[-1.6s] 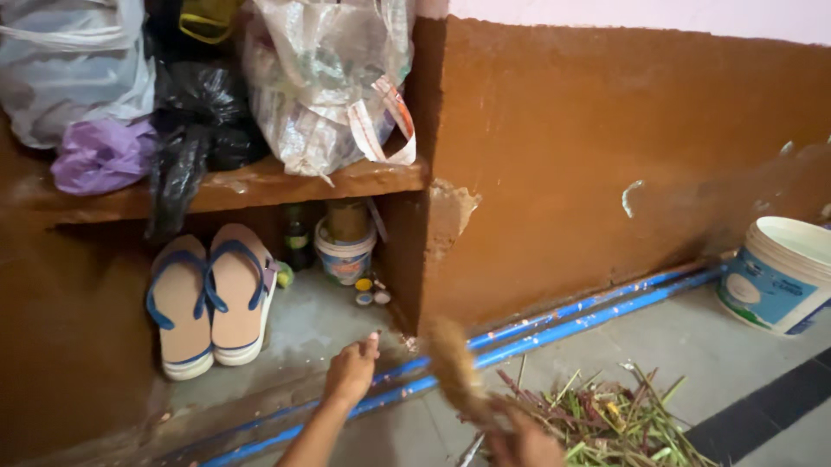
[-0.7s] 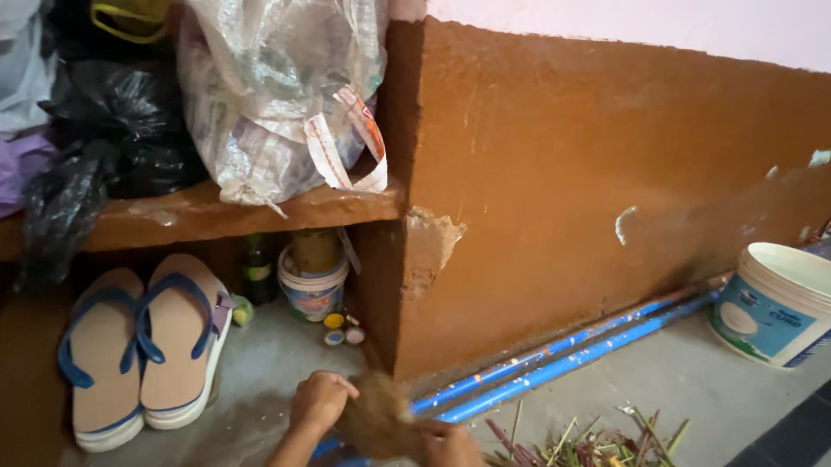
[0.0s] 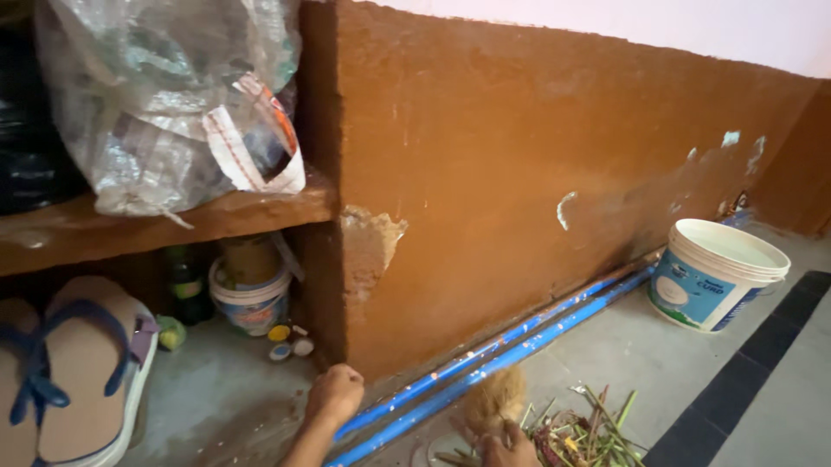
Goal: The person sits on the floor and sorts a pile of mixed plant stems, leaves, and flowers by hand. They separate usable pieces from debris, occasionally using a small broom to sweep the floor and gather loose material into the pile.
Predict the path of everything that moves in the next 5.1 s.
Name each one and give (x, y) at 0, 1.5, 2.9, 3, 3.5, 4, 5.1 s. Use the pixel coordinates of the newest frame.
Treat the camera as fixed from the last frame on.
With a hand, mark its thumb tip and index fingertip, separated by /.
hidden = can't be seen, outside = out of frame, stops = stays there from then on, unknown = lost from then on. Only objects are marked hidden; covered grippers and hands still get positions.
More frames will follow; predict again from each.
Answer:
small straw hand broom: (499, 409) (611, 351) (586, 368) (583, 368) (582, 373) (583, 367) (573, 370)
left hand: (355, 378)/(357, 377) (475, 373)/(464, 364) (520, 360)/(523, 360) (536, 359)/(539, 362) (486, 361)/(489, 359) (500, 366)/(496, 360) (498, 367)/(498, 364)
right hand: (482, 433)/(488, 420) (629, 398)/(628, 379) (600, 425)/(597, 380) (594, 428)/(594, 383) (597, 435)/(597, 396) (599, 426)/(594, 382) (586, 428)/(586, 390)

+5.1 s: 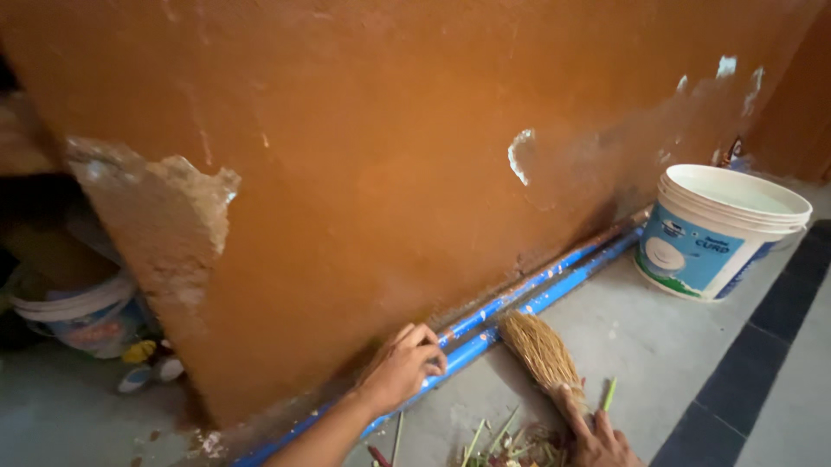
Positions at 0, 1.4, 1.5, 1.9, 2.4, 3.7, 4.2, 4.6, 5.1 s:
small straw hand broom: (547, 363) (548, 357) (548, 355) (551, 358) (552, 357) (556, 365) (645, 423) outside outside
left hand: (436, 375)/(437, 371) (423, 360)/(426, 355) (427, 369)/(425, 363) (430, 372)/(430, 370) (408, 385)/(422, 368) (502, 433)/(495, 429) (508, 421)/(502, 415) (512, 460)/(503, 437) outside
right hand: (566, 438)/(564, 389) (582, 432)/(564, 386) (587, 430)/(560, 389) (568, 437)/(565, 388) (575, 435)/(569, 387) (580, 433)/(565, 390) unknown

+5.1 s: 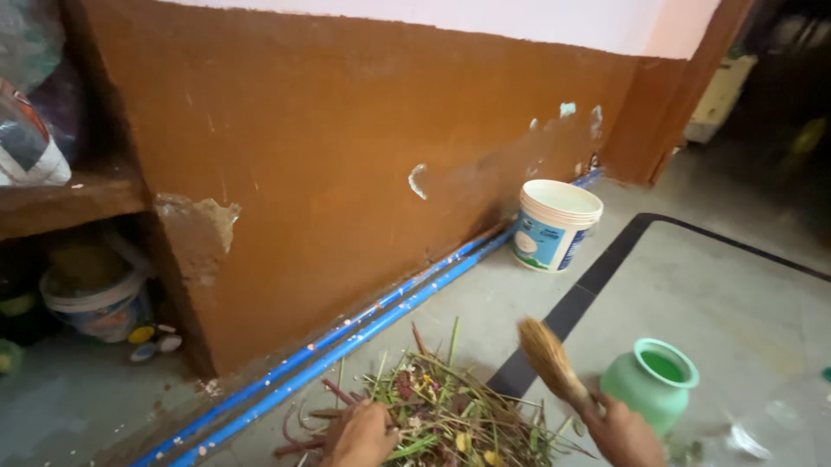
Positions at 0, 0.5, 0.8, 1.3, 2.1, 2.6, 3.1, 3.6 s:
small straw hand broom: (558, 372) (583, 400) (606, 443) (618, 465) stops
left hand: (398, 436)/(386, 422) (418, 453)/(411, 448) outside/(473, 464) outside outside outside outside outside/(495, 460)
right hand: (585, 405)/(591, 393) (593, 465)/(603, 424) outside/(595, 463) outside (561, 460)/(555, 443) outside outside (515, 463)/(512, 459)

